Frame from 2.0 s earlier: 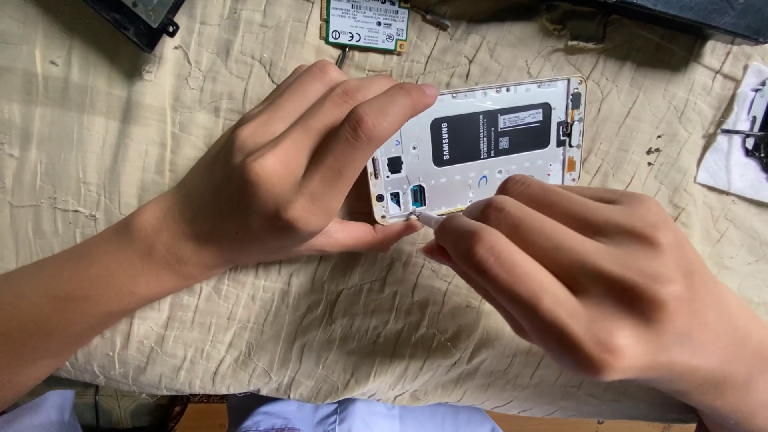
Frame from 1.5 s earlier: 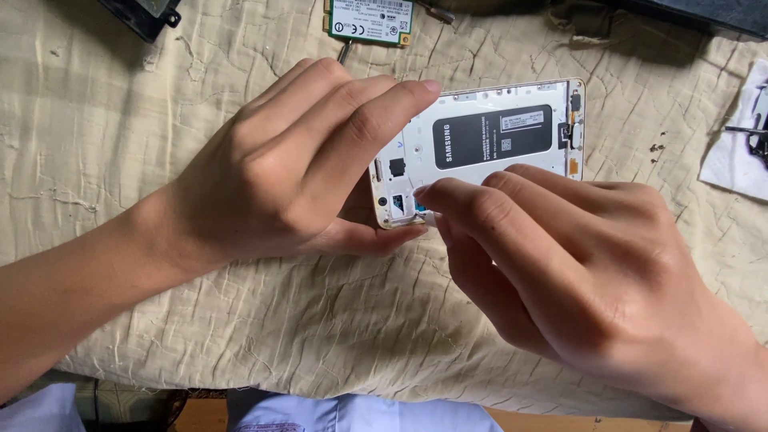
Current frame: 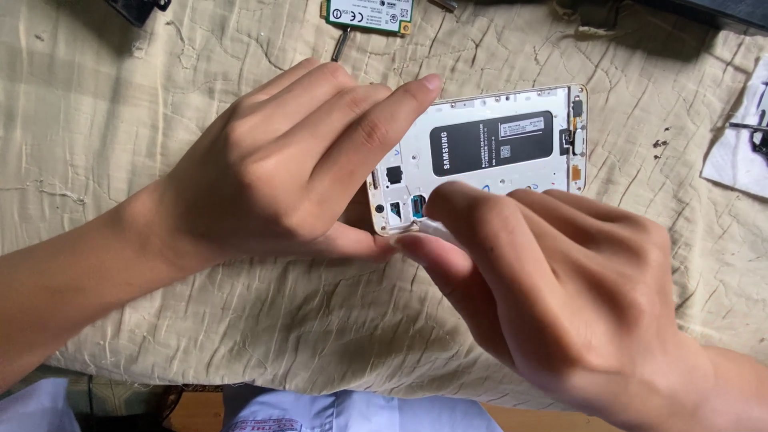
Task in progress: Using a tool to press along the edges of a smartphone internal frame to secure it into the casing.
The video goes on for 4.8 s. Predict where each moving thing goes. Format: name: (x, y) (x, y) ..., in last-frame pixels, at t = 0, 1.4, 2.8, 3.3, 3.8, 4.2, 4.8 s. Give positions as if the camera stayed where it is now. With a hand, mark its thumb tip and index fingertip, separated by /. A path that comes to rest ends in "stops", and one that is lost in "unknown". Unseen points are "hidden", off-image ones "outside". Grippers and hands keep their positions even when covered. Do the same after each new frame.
opened Samsung smartphone frame: (475, 160) (476, 153) (474, 154) (476, 155) (493, 146) (462, 154) (467, 155)
white precision screwdriver: (472, 246) hidden (476, 266) (673, 200) outside outside outside
left hand: (437, 261)/(429, 82) (427, 251)/(432, 80) (438, 234)/(431, 78) (444, 233)/(427, 78) (441, 214)/(439, 66) (406, 222)/(407, 83) (407, 222)/(411, 83)
right hand: (412, 244)/(448, 220) (441, 233)/(400, 221) (427, 242)/(417, 234) unknown

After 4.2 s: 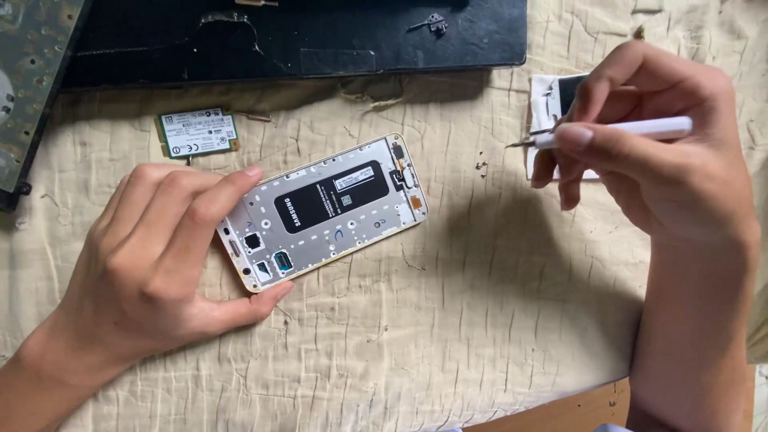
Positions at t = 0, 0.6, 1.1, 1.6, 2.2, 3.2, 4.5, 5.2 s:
white precision screwdriver: (606, 134) (590, 146) (588, 146) (583, 145) (595, 140) (536, 167) (502, 168) (506, 169)
left hand: (296, 279)/(242, 176) (295, 280)/(245, 175) (295, 278)/(244, 172) (296, 275)/(249, 170) (294, 275)/(246, 173) (297, 279)/(247, 172) (291, 266)/(253, 204) (289, 268)/(260, 232)
right hand: (558, 136)/(585, 127) (545, 147)/(519, 144) (539, 142)/(529, 142) (531, 140)/(532, 152) (547, 134)/(546, 151) (489, 173)/(507, 162) (461, 160)/(503, 172) (477, 147)/(505, 164)

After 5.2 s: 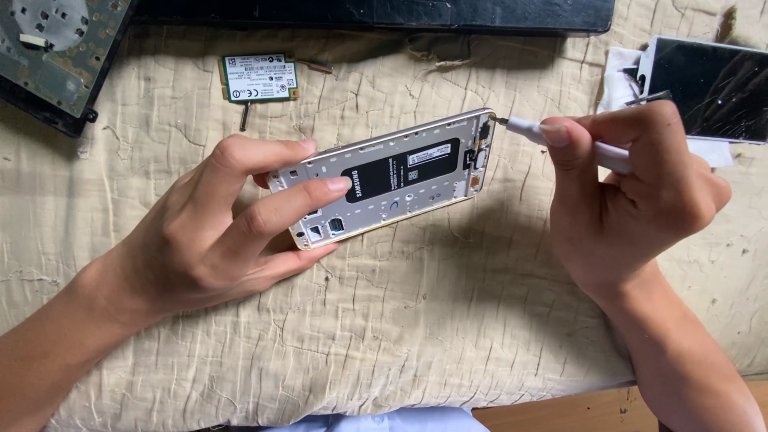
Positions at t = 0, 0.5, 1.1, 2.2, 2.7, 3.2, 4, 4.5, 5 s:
white precision screwdriver: (582, 146) (589, 161) (571, 176) (585, 158) (583, 156) (581, 154) (573, 153) (575, 154) (580, 150)
left hand: (337, 229)/(325, 183) (342, 249)/(332, 222) (341, 251)/(336, 218) (344, 239)/(331, 197) (344, 237)/(333, 196) (343, 241)/(333, 199) (340, 241)/(336, 209) stops
right hand: (555, 120)/(579, 143) (580, 110)/(565, 127) (536, 129)/(536, 108) (584, 125)/(575, 114) (584, 120)/(577, 111) (582, 120)/(574, 113) (555, 121)/(558, 103) (556, 130)/(563, 106) (548, 121)/(560, 99)

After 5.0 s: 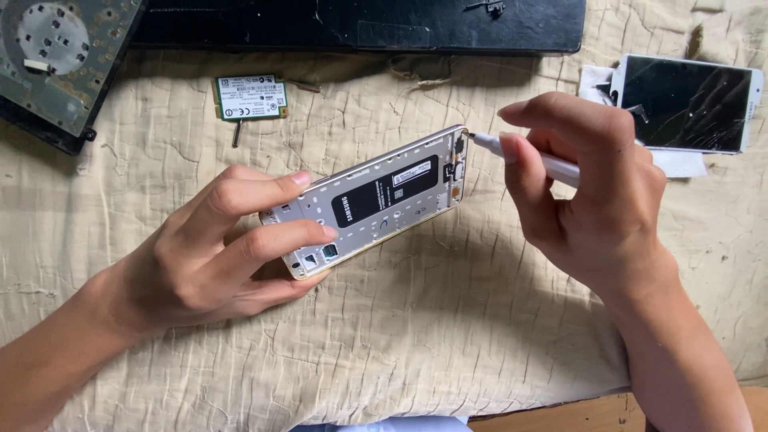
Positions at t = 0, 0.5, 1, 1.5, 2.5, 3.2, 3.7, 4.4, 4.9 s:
opened Samsung smartphone frame: (370, 202) (362, 198) (354, 192) (351, 192) (353, 189) (354, 190) (355, 189) stops
white precision screwdriver: (546, 164) (534, 128) hidden hidden (504, 115) (503, 110) (505, 102) (544, 83) hidden
left hand: (325, 255)/(317, 222) (324, 265)/(306, 210) (311, 256)/(285, 183) (306, 260)/(281, 177) (312, 249)/(301, 162) (312, 253)/(294, 158) (313, 251)/(297, 156) (314, 251)/(307, 162) (319, 250)/(312, 164)
right hand: (517, 137)/(525, 117) (488, 130)/(493, 73) (458, 119)/(441, 78) (463, 103)/(455, 84) (456, 116)/(469, 115) (451, 118)/(462, 96) (469, 118)/(453, 83) (480, 82)/(506, 32) (520, 47)/(543, 126)

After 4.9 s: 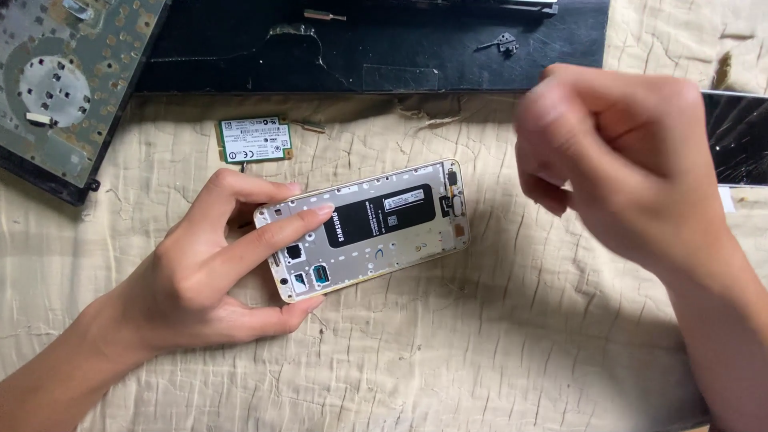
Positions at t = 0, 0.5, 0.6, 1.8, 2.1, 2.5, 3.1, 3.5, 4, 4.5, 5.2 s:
white precision screwdriver: hidden hidden hidden hidden hidden (555, 165) (361, 182) (475, 143) (452, 173) (456, 163) (460, 162)
right hand: (532, 94)/(556, 177) (466, 161)/(477, 157) (474, 153)/(483, 158) (560, 169)/(568, 174) (550, 173)/(572, 185) (536, 177)/(581, 197) (341, 180)/(384, 180) (413, 168)/(463, 152) (411, 193)/(425, 177) (417, 172)/(446, 181) (426, 171)/(448, 173)

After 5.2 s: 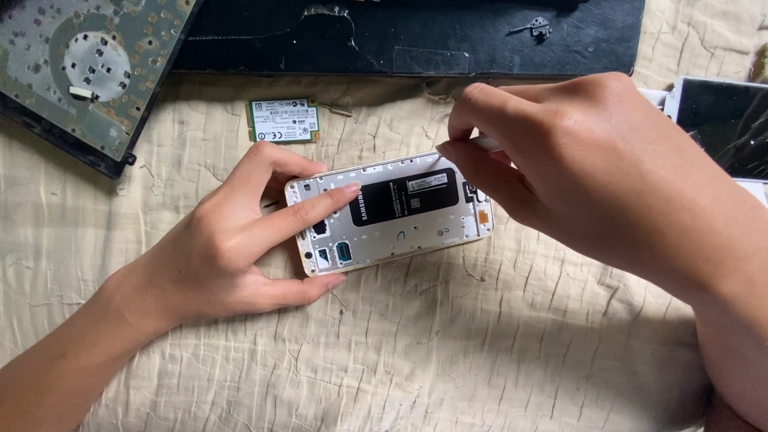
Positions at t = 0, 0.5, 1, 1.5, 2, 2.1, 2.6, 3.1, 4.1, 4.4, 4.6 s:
white precision screwdriver: (492, 143) (490, 128) (485, 133) (481, 138) (468, 146) (474, 136) (478, 137) (479, 143) (490, 145) (481, 144) (481, 143)
right hand: (457, 151)/(480, 153) (428, 126)/(484, 142) (441, 139)/(415, 99) (438, 154)/(436, 113) (447, 157)/(437, 135) (423, 145)/(463, 115) (436, 142)/(474, 136) (459, 153)/(431, 121) (452, 149)/(444, 122) (442, 155)/(445, 126) (435, 164)/(443, 118)

